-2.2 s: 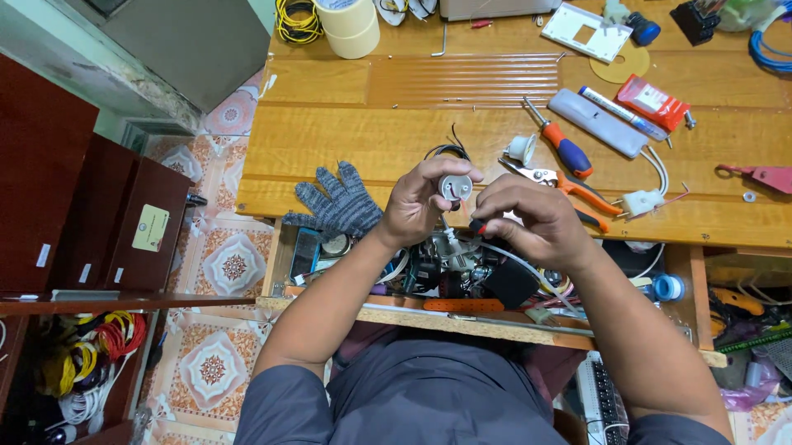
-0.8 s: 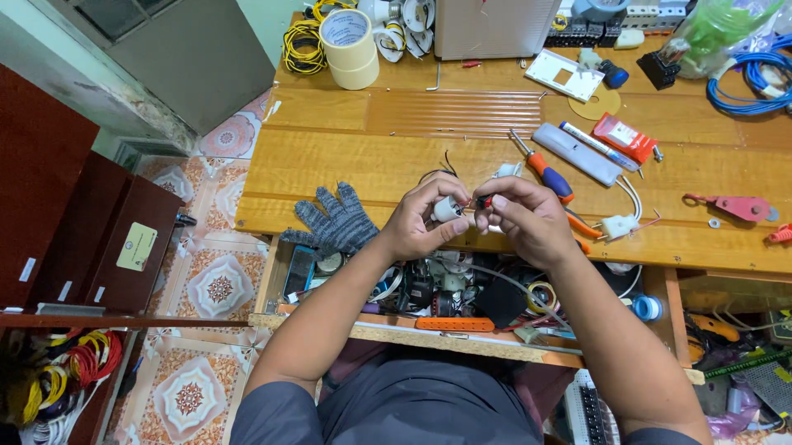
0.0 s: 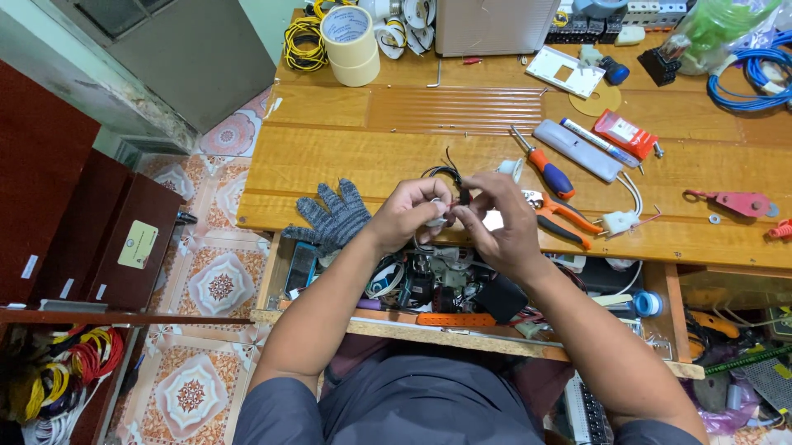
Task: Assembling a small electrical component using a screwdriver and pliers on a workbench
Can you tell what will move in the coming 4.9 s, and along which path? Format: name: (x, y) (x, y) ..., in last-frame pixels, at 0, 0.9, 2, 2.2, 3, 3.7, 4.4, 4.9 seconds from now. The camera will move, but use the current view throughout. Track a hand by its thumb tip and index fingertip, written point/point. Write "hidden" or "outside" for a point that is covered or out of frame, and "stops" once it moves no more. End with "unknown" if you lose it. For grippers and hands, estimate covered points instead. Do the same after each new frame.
white gooseneck lamp holder with plug and switch: (437, 213) (426, 207) (404, 179) (384, 167) (428, 196) (392, 166) (413, 157) (467, 198)
left hand: (445, 207)/(448, 210) (431, 188)/(441, 189) (399, 162)/(411, 156) (373, 147)/(383, 142) (358, 136)/(368, 136) (471, 208)/(472, 185) (472, 220)/(474, 199) (467, 211)/(465, 187)
right hand: (458, 205)/(466, 179) (435, 196)/(442, 189) (440, 175)/(448, 156) (481, 177)/(464, 174) (517, 171)/(498, 168) (508, 182)/(490, 180) (506, 217)/(494, 196) (465, 210)/(472, 174)

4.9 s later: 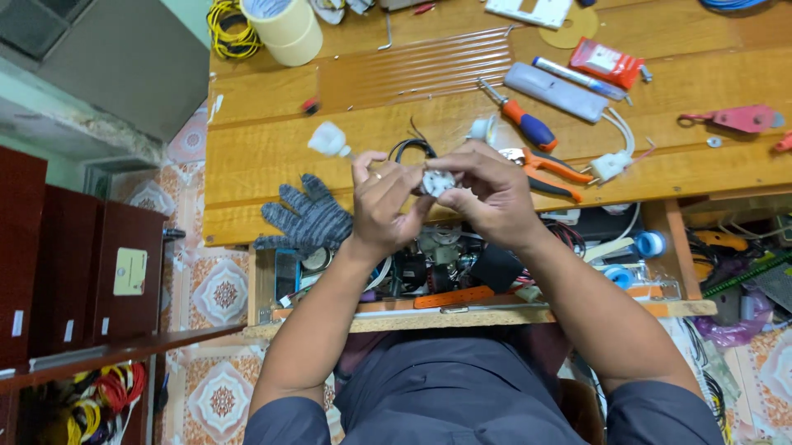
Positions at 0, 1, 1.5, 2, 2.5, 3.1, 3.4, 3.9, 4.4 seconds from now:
white gooseneck lamp holder with plug and switch: (436, 183) (332, 138) (348, 144) (377, 123) (332, 135) (332, 153) (348, 150) (320, 174) (314, 162)
orange-handled pliers: (542, 169) (509, 170) (511, 167) (530, 150) (537, 122) (533, 116) (522, 124) (511, 136) (466, 146)
white bulb socket with brass lining: (484, 130) (484, 130) (484, 130) (484, 130) (484, 130) (484, 130) (484, 130) (484, 130) (451, 139)
left hand: (439, 196)/(433, 170) (357, 155)/(326, 111) (358, 162)/(342, 112) (393, 138)/(379, 101) (426, 163)/(439, 141) (418, 174)/(429, 149) (427, 185)/(445, 168) (406, 168)/(423, 151) (396, 169)/(410, 144)
right hand: (435, 197)/(436, 156) (512, 193)/(514, 152) (510, 186)/(523, 157) (520, 152)/(538, 127) (532, 118)/(541, 101) (536, 107)/(534, 95) (523, 115)/(524, 98) (482, 144)/(494, 120) (459, 170)/(474, 136)

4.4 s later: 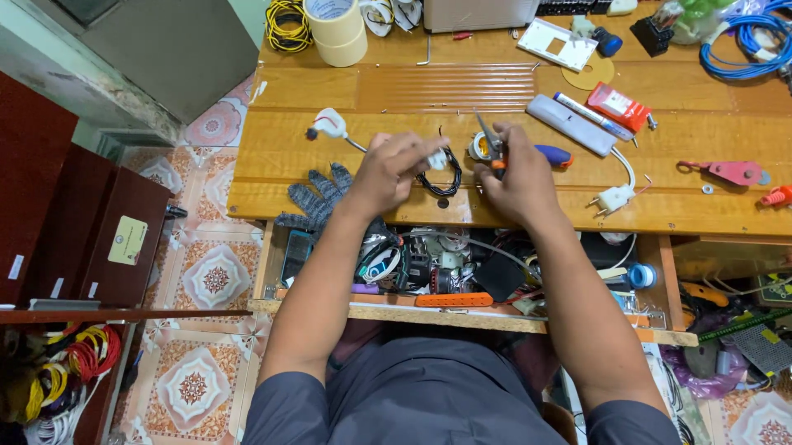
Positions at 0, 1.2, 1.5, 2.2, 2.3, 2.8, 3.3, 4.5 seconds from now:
white gooseneck lamp holder with plug and switch: (355, 145) (385, 154) (388, 154) (400, 160) (400, 161) (409, 161) (414, 160) (432, 213)
orange-handled pliers: (495, 152) (547, 140) (550, 135) (562, 131) (561, 131) (568, 130) (560, 135) (499, 159)
white bulb socket with brass lining: (479, 146) (512, 137) (518, 129) (525, 123) (525, 123) (532, 121) (529, 129) (439, 150)
left hand: (428, 164)/(445, 141) (452, 196)/(469, 187) (453, 197)/(468, 187) (459, 207)/(483, 195) (459, 209)/(482, 195) (462, 217)/(480, 198) (467, 215)/(476, 197) (440, 163)/(442, 125)
right hand: (482, 176)/(501, 146) (529, 144)/(522, 127) (532, 142)/(523, 123) (530, 145)/(536, 120) (528, 146)/(539, 122) (526, 143)/(556, 108) (509, 155)/(539, 110) (498, 180)/(499, 143)

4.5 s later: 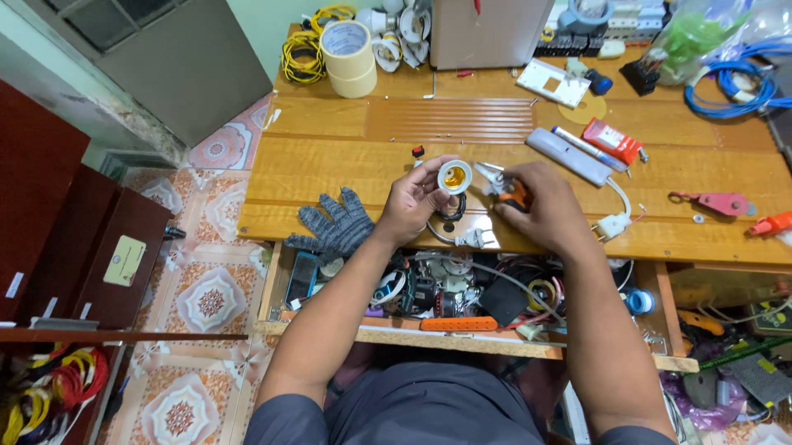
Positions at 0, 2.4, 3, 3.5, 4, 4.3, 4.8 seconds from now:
white bulb socket with brass lining: (454, 177) (425, 153) (425, 151) (425, 152) (426, 151) (434, 154) (460, 181)
left hand: (449, 189)/(451, 154) (430, 165)/(418, 144) (429, 162)/(419, 142) (430, 163)/(418, 144) (432, 163)/(422, 143) (433, 167)/(424, 150) (453, 186)/(454, 170)
right hand: (503, 207)/(504, 172) outside (532, 5)/outside unknown

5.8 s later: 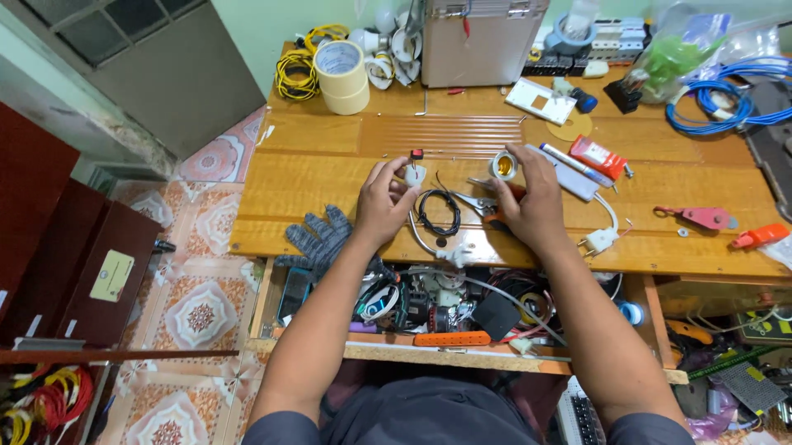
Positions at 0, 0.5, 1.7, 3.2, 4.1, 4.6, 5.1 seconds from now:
white gooseneck lamp holder with plug and switch: (413, 226) (415, 174) (423, 189) (427, 190) (427, 189) (428, 181) (428, 181)
white bulb socket with brass lining: (504, 164) (505, 166) (507, 162) (506, 165) (505, 165) (505, 164) (492, 181)
left hand: (416, 188)/(406, 159) (421, 187)/(414, 152) (429, 201)/(427, 166) (427, 203)/(433, 170) (426, 200)/(434, 168) (424, 192)/(434, 163) (421, 192)/(437, 167)
right hand: (496, 179)/(507, 143) (497, 180)/(507, 145) (497, 177)/(512, 140) (497, 178)/(510, 141) (497, 179)/(510, 142) (494, 176)/(513, 143) (479, 193)/(500, 164)

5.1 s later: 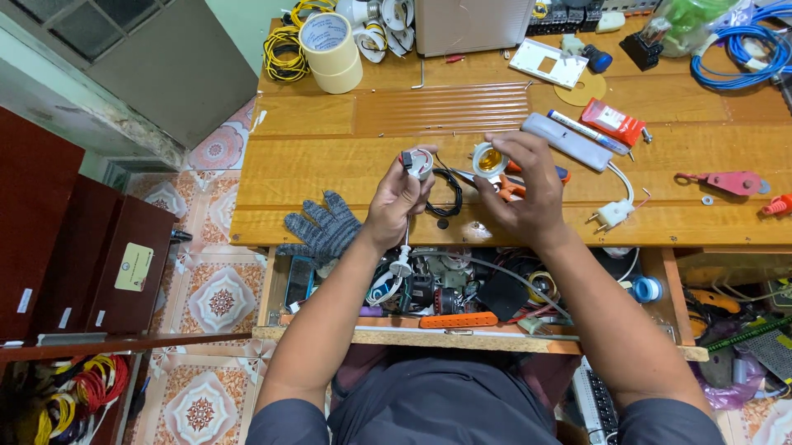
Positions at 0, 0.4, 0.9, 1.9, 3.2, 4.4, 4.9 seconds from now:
white gooseneck lamp holder with plug and switch: (420, 163) (415, 177) (416, 183) (419, 204) (419, 224) (421, 221) (414, 215)
white bulb socket with brass lining: (489, 159) (481, 170) (469, 180) (464, 182) (470, 196) stops
left hand: (413, 175)/(431, 147) (440, 196)/(441, 165) (451, 199)/(449, 174) (459, 203)/(453, 179) (461, 210)/(454, 192) (460, 208)/(456, 187) (456, 205)/(454, 186)
right hand: (476, 173)/(496, 141) (468, 183)/(489, 153) (457, 196)/(478, 163) (458, 195)/(471, 170) (456, 208)/(467, 183) stops

